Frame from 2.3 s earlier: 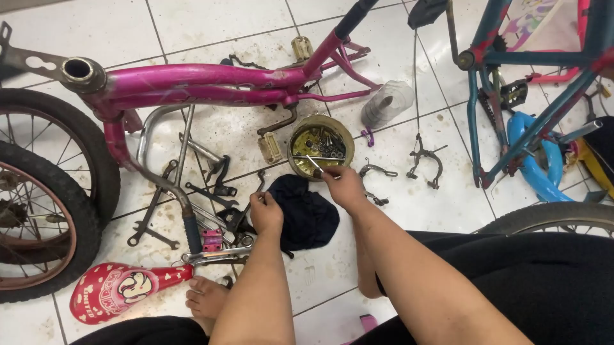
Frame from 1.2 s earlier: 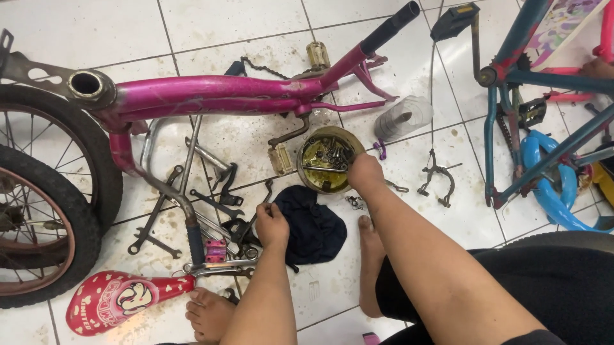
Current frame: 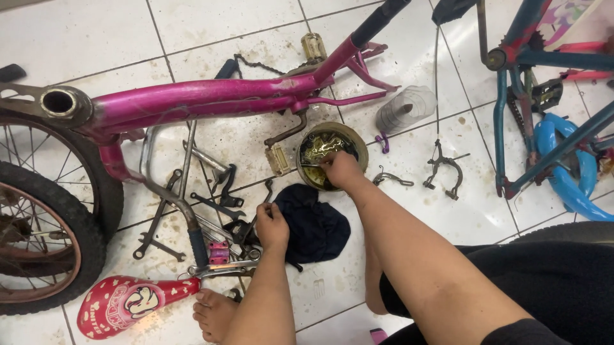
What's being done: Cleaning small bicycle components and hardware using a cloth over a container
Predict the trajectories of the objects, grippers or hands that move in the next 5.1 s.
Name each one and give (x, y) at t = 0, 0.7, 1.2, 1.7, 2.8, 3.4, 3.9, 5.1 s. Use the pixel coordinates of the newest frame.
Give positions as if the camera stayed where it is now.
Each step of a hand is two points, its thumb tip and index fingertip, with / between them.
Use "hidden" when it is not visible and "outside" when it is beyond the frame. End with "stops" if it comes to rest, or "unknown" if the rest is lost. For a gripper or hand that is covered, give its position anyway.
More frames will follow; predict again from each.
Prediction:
right hand: (324, 167)/(323, 165) (321, 168)/(320, 161) (321, 165)/(308, 154) (322, 168)/(307, 156) (312, 222)/(295, 211) (327, 162)/(321, 152) (325, 165)/(309, 147) (319, 168)/(304, 152)

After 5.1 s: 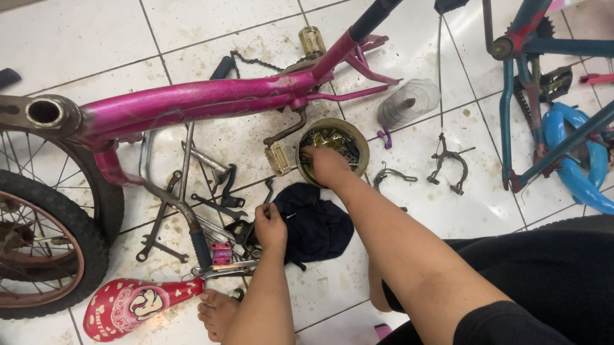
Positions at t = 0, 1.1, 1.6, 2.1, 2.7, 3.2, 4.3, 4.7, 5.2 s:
small metal bolt: hidden hidden hidden hidden hidden hidden hidden (321, 152) (296, 214)
right hand: (317, 164)/(302, 148) (318, 165)/(303, 147) (316, 163)/(302, 146) (314, 158)/(302, 147) (322, 167)/(311, 150) (322, 164)/(311, 145) (319, 162)/(310, 147) (324, 162)/(315, 147) (306, 218)/(296, 206)

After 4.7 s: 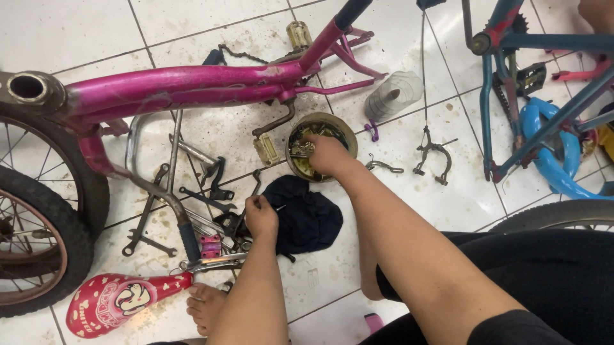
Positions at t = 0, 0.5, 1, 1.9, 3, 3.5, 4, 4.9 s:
dark navy cloth: (306, 217) (306, 217) (291, 214) (307, 216) stops
small metal bolt: (309, 146) (285, 207) hidden hidden hidden hidden hidden hidden
left hand: (261, 197)/(261, 198) (255, 198)/(256, 198) (274, 201)/(274, 201) (277, 203)/(279, 204) (281, 200)/(284, 205) stops
right hand: (312, 154)/(303, 141) (295, 209)/(285, 199) (304, 221)/(294, 210) (323, 164)/(319, 155) (330, 145)/(327, 132) (330, 146)/(328, 131) (336, 140)/(333, 128) (330, 139)/(324, 129)

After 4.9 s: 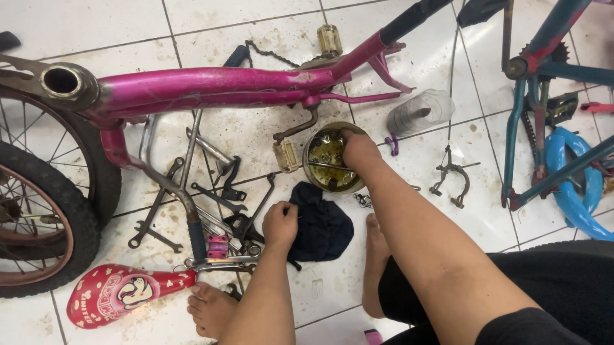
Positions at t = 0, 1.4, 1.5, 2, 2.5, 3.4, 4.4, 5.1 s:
left hand: (295, 206)/(295, 210) (294, 207)/(294, 210) (294, 206)/(294, 209) (290, 202)/(290, 203) (283, 201)/(282, 200) (277, 199)/(278, 199) (296, 210)/(294, 206) (292, 200)/(291, 205)
right hand: (348, 147)/(342, 135) (348, 147)/(344, 132) (348, 146)/(344, 132) (348, 154)/(343, 136) (351, 165)/(344, 151) (313, 224)/(303, 206) (313, 223)/(311, 213) (356, 163)/(356, 163)

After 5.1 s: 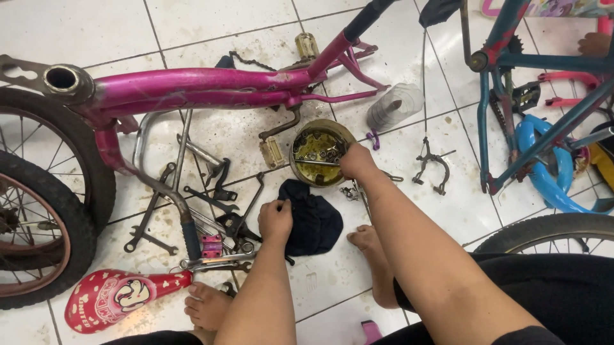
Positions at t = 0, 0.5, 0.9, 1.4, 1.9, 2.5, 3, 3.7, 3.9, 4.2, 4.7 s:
small metal bolt: hidden hidden hidden hidden hidden hidden hidden (307, 162) (299, 199) hidden hidden
left hand: (286, 200)/(286, 206) (288, 199)/(288, 206) (289, 199)/(289, 207) (289, 199)/(290, 207) (290, 198)/(291, 206) (290, 198)/(291, 206) (287, 199)/(288, 206) (276, 203)/(275, 202) (269, 203)/(267, 201) (267, 207)/(265, 204) (289, 218)/(293, 211)
right hand: (344, 161)/(345, 162) (343, 156)/(345, 162) (334, 148)/(336, 144) (336, 149)/(331, 133) (332, 145)/(324, 133) (330, 144)/(325, 135) (331, 149)/(328, 138) (317, 166)/(309, 161) (312, 202)/(302, 199) (311, 217)/(304, 197) (321, 221)/(308, 209)

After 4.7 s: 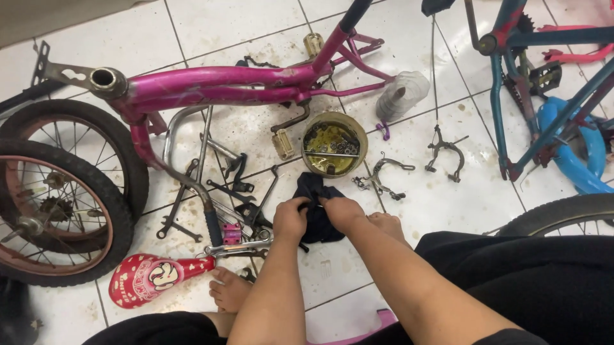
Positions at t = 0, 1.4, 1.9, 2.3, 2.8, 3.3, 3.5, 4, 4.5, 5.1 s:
dark navy cloth: (318, 209) (316, 210) (315, 208) (315, 206) (314, 207) (307, 208) (305, 210) (302, 208) (305, 212) (306, 216)
thin silver metal rod: hidden hidden hidden hidden hidden hidden hidden (316, 195) (305, 202) (299, 208)
left hand: (305, 208)/(308, 201) (300, 204)/(301, 199) (295, 198)/(298, 194) (304, 203)/(302, 196) (298, 200)/(298, 195) (279, 191)/(279, 187) (280, 185)/(277, 189) (279, 192)/(277, 190) (299, 206)/(301, 208) (295, 213)/(295, 205)
right hand: (335, 210)/(323, 200) (331, 214)/(333, 220) (326, 211)/(329, 217) (324, 209)/(329, 216) (322, 208)/(327, 215) (322, 207)/(326, 211) (321, 206)/(323, 210) (320, 202)/(326, 192) (305, 206)/(307, 202) (313, 210)/(304, 197)

